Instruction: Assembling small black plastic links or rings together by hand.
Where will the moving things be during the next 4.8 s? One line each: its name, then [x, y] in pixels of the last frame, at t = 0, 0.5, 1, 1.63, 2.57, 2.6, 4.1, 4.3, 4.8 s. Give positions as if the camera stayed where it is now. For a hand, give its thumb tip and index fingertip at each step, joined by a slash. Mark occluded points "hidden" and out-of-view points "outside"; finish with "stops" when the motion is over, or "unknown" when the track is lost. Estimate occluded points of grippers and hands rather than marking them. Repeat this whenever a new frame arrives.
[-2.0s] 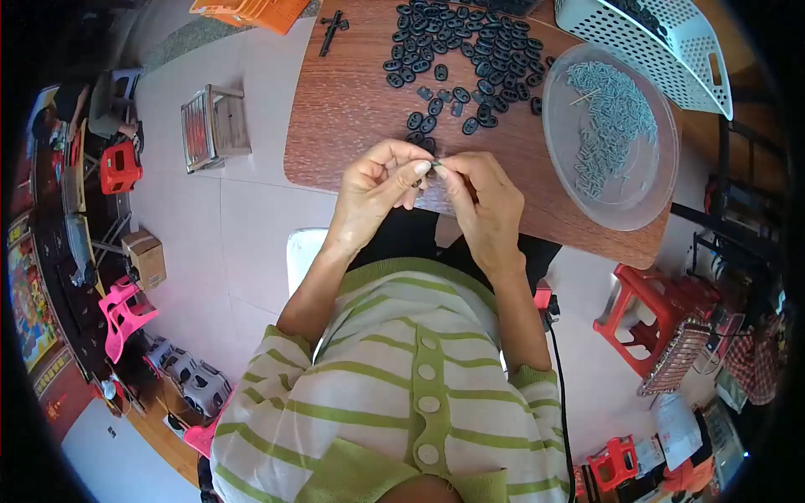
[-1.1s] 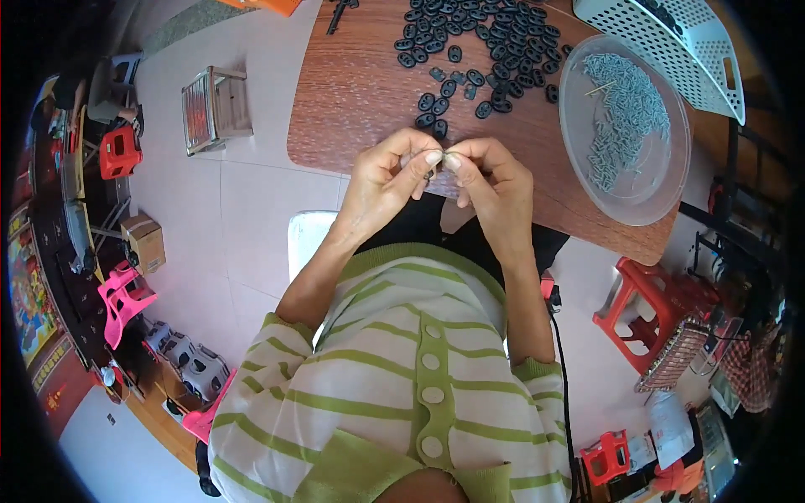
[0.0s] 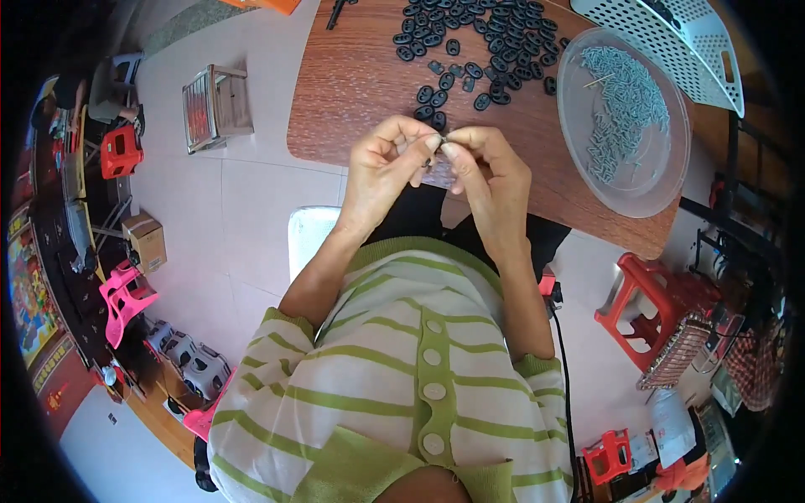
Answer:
tangled small metal springs: [443, 140] [445, 145] [456, 147] [455, 144] [453, 145] [453, 145] [452, 138] [456, 139] [462, 142]
left hand: [434, 140]/[434, 143] [433, 141]/[435, 146] [445, 152]/[445, 149] [443, 147]/[449, 141] [443, 147]/[443, 149] [442, 146]/[442, 148] [447, 148]/[447, 145] [435, 141]/[437, 137] [410, 108]/[404, 94]
right hand: [453, 149]/[452, 149] [460, 159]/[461, 146] [465, 152]/[458, 157] [468, 152]/[465, 151] [464, 157]/[460, 152] [464, 156]/[461, 150] [460, 145]/[457, 142] [464, 144]/[460, 141] [472, 145]/[466, 143]

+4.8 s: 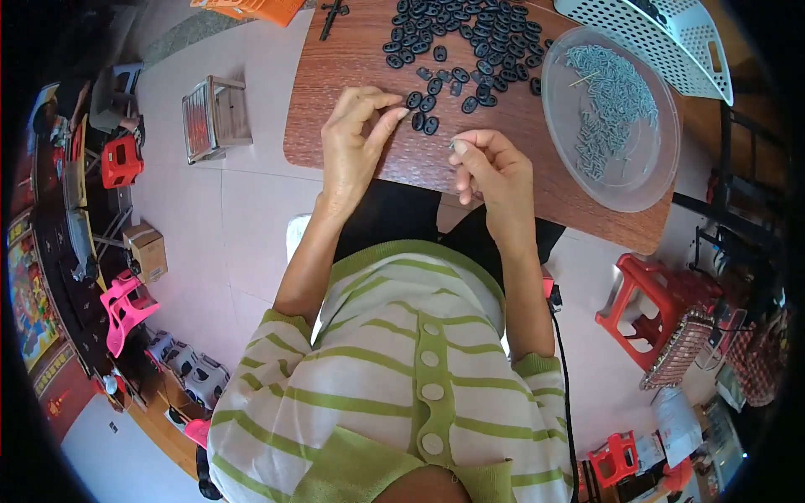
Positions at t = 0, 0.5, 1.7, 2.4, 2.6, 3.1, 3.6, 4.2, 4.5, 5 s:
small black plastic plunger: hidden hidden hidden hidden hidden hidden [385, 128] [395, 126] [390, 131] [415, 137]
tangled small metal springs: [452, 145] [448, 143] [450, 142] [471, 137] hidden hidden hidden hidden hidden hidden
left hand: [401, 113]/[395, 100] [442, 153]/[439, 141] [441, 152]/[442, 135] [445, 148]/[442, 131] [434, 142]/[434, 126] [381, 129]/[381, 120] [353, 130]/[354, 124] [391, 138]/[392, 115] [392, 138]/[380, 126] [396, 138]/[407, 130]
right hand: [461, 146]/[456, 145] [457, 144]/[452, 143] [464, 144]/[454, 142] [487, 147]/[486, 142] [602, 123]/[604, 119] [621, 105]/[623, 96] [559, 62]/[566, 57] [564, 63]/[571, 63] [567, 65]/[572, 60] [477, 141]/[473, 131]

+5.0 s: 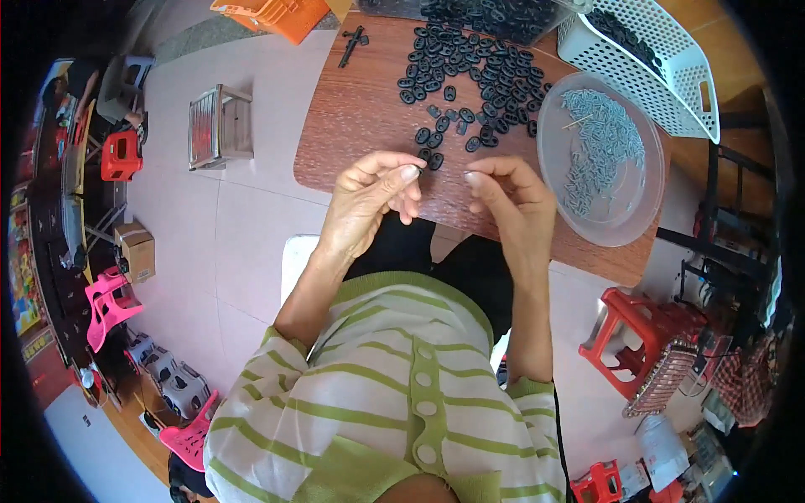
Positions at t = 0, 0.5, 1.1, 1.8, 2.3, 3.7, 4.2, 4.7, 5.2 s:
small black plastic plunger: [420, 171] [429, 167] [429, 171] [423, 180] [383, 162] [414, 168] hidden hidden hidden
black oval cord-lock housing: [423, 136] [423, 136] [423, 136] [423, 136] [424, 132] [425, 169] [425, 174] [429, 161] [441, 184]
small metal spring: [467, 174] [444, 170] [437, 173] [428, 180] [391, 161] hidden hidden hidden hidden
left hand: [403, 171]/[414, 164] [422, 170]/[431, 154] [420, 174]/[432, 167] [417, 185]/[426, 175] [375, 163]/[384, 155] [406, 172]/[416, 166] [412, 178]/[424, 169] [414, 161]/[423, 159] [429, 185]/[441, 167]
right hand: [477, 179]/[474, 169] [459, 175]/[452, 165] [450, 177]/[444, 168] [438, 184]/[437, 180] [423, 143]/[435, 129] [436, 174]/[430, 156] [438, 181]/[432, 168] [423, 181]/[440, 154] [436, 201]/[446, 186]

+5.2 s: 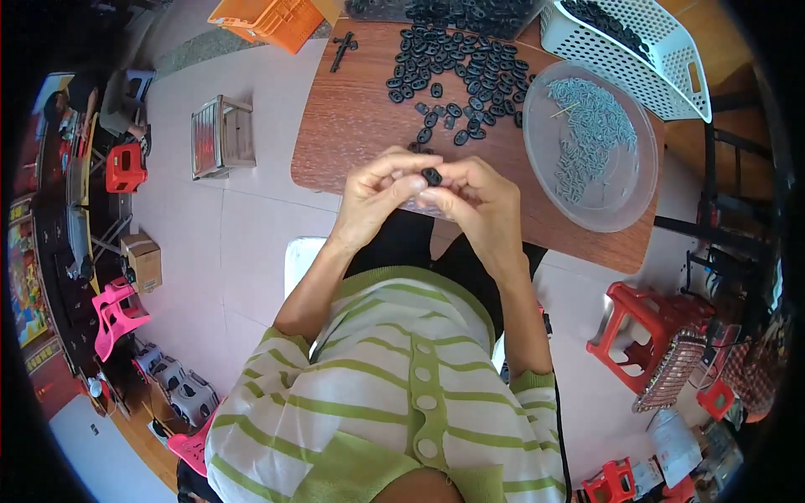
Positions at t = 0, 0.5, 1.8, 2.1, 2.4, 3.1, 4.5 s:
small black plastic plunger: [421, 108] [421, 108] [401, 111] [428, 150] [458, 185] hidden [426, 175]
left hand: [419, 178]/[430, 160] [420, 175]/[430, 160] [397, 112]/[392, 110] [420, 149]/[417, 142] [448, 184]/[451, 177] [435, 167]/[441, 155] [412, 173]/[419, 163]
right hand: [427, 193]/[436, 178] [426, 186]/[432, 180] [619, 196]/[624, 195] [603, 199]/[611, 199] [602, 197]/[608, 198] [544, 178]/[546, 168] [435, 199]/[436, 188]

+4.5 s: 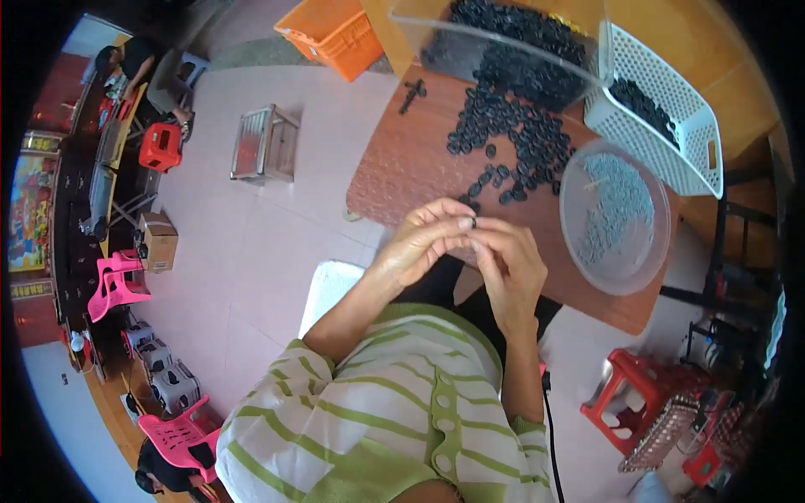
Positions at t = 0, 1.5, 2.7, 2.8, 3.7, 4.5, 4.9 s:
small black plastic plunger: [473, 223] [476, 238] [458, 210] [458, 209] [460, 203] [474, 213] [475, 214]
black oval cord-lock housing: [474, 190] [474, 190] [474, 190] [474, 190] [482, 200] [489, 215] [500, 215]
small metal spring: hidden [482, 242] [464, 212] [465, 212] [466, 203] [478, 212] [481, 213]
left hand: [461, 218]/[467, 210] [471, 238]/[481, 239] [451, 214]/[459, 207] [451, 211]/[459, 205] [452, 203]/[464, 198] [463, 212]/[476, 208] [466, 215]/[475, 211]
right hand: [479, 245]/[482, 235] [488, 244]/[485, 239] [499, 203]/[501, 193] [492, 198]/[491, 185] [486, 209]/[491, 197] [496, 227]/[500, 209] [503, 224]/[503, 213]

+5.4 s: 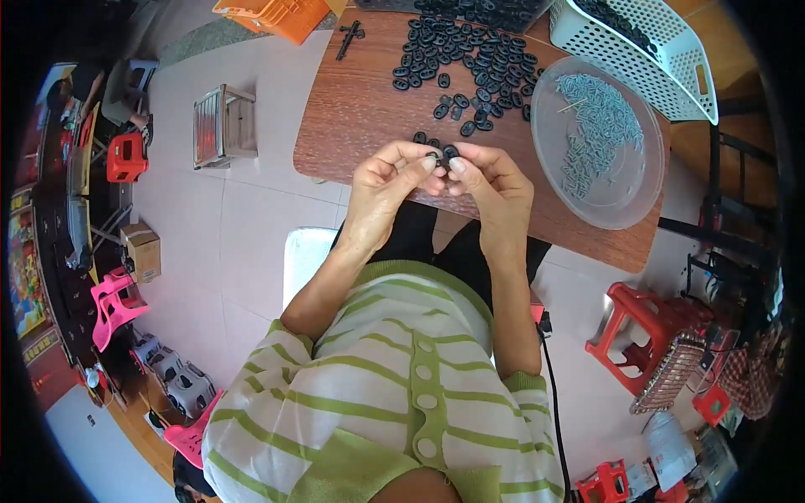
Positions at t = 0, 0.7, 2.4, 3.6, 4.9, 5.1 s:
black oval cord-lock housing: [450, 153] [440, 162] [435, 175] hidden hidden hidden
small black plastic plunger: [447, 101] [447, 101] [447, 101] [450, 107] [458, 168] [449, 157]
left hand: [426, 160]/[434, 154] [432, 169]/[440, 158] [426, 176]/[433, 161] [439, 113]/[434, 101] [447, 169]/[458, 152] [441, 164]/[450, 141]
right hand: [459, 165]/[456, 149] [450, 173]/[447, 162] [437, 187]/[441, 177] [625, 185]/[627, 182] [611, 181]/[614, 171] [538, 177]/[538, 164]

